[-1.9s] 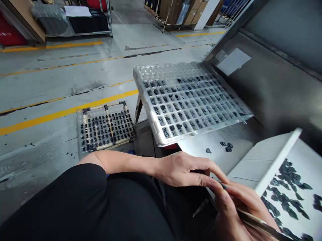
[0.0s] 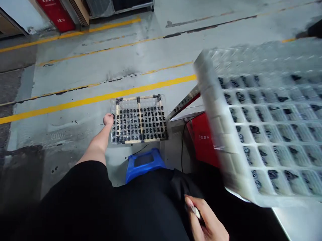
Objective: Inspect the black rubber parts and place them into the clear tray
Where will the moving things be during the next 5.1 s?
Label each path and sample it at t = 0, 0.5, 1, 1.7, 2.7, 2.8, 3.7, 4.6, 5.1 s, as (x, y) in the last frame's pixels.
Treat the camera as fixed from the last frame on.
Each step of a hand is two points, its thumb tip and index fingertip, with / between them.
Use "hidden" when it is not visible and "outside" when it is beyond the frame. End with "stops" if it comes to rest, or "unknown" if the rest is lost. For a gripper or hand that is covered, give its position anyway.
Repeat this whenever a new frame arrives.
small trimming knife: (196, 213) (179, 196) (181, 198) hidden hidden hidden hidden hidden hidden
right hand: (188, 205)/(185, 202) (174, 190)/(172, 189) (177, 193)/(174, 191) unknown

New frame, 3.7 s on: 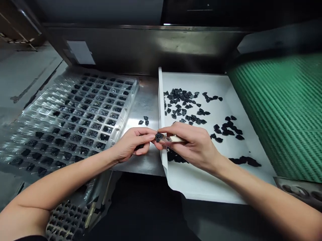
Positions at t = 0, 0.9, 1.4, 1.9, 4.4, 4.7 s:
small trimming knife: (175, 139) (167, 136) (165, 136) (165, 137) hidden (178, 148)
handful of black rubber parts: (139, 147) (137, 136) (138, 136) (137, 137) hidden hidden
left hand: (157, 135)/(160, 140) (153, 133)/(158, 130) stops
right hand: (168, 139)/(159, 133) (171, 136)/(162, 128) stops

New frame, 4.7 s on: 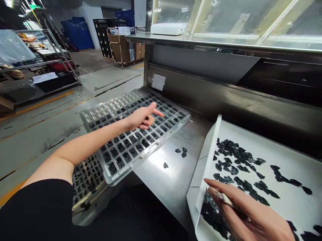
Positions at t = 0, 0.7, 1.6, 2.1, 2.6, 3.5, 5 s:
small trimming knife: (225, 198) (255, 190) (273, 184) (277, 196) (275, 203) (267, 193) (262, 191)
black rubber part: hidden hidden (236, 179) (239, 166) (244, 185) (237, 172) (235, 169)
handful of black rubber parts: hidden (225, 182) (205, 170) (206, 163) (212, 176) hidden hidden
left hand: (157, 104)/(162, 118) (270, 168)/(255, 178) (243, 180)/(246, 178) (241, 166)/(244, 168) (248, 183)/(241, 185) (239, 173)/(241, 168) (236, 167)/(238, 165)
right hand: (219, 198)/(208, 185) (239, 178)/(234, 174) (261, 179)/(242, 166) (256, 187)/(261, 166) (247, 188)/(242, 184) (257, 182)/(248, 172) (251, 186)/(249, 165)

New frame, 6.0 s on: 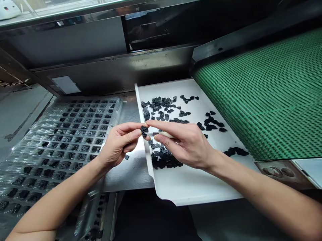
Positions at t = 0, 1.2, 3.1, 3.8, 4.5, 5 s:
small trimming knife: (161, 134) (173, 125) (164, 139) (167, 131) (178, 119) (242, 132)
black rubber part: (144, 131) (150, 137) hidden hidden hidden hidden
handful of black rubber parts: hidden hidden hidden (151, 128) (158, 130) (151, 133)
left hand: (143, 130)/(146, 126) (147, 134)/(154, 132) (14, 135)/(30, 139) (143, 93)/(167, 107) (159, 103)/(169, 115) (167, 117)/(165, 125)
right hand: (158, 135)/(148, 122) (161, 125)/(157, 121) (155, 142)/(151, 134) (156, 132)/(153, 124) (162, 119)/(160, 119) (220, 128)/(210, 108)

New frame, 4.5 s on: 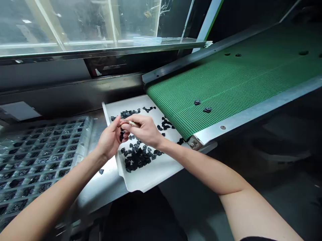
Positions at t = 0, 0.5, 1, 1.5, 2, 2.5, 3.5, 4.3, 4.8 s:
small trimming knife: (133, 124) (151, 122) (180, 106) (195, 98) (189, 99) (190, 103) (120, 130) (116, 137) (116, 135)
black rubber part: (197, 102) (197, 102) (197, 102) (192, 101) hidden hidden (99, 135) (101, 143) (101, 143)
handful of black rubber parts: (122, 135) (115, 138) (134, 137) hidden hidden hidden hidden (93, 159) (96, 160)
left hand: (119, 115)/(128, 122) (124, 123)/(126, 130) (143, 128)/(140, 134) (145, 130)/(137, 141) (145, 131)/(137, 142) (145, 131)/(137, 141) (111, 136)/(113, 121) (99, 144)/(105, 146) (101, 144)/(109, 148)
right hand: (122, 126)/(121, 127) (142, 122)/(136, 113) unknown

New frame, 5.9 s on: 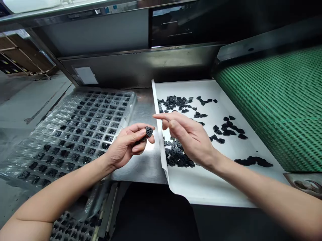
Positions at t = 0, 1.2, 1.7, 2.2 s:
small trimming knife: hidden (160, 134) (159, 133) (170, 133)
right hand: (164, 123)/(153, 118) (158, 136)/(150, 125) (158, 136)/(149, 125) (158, 134)/(153, 122)

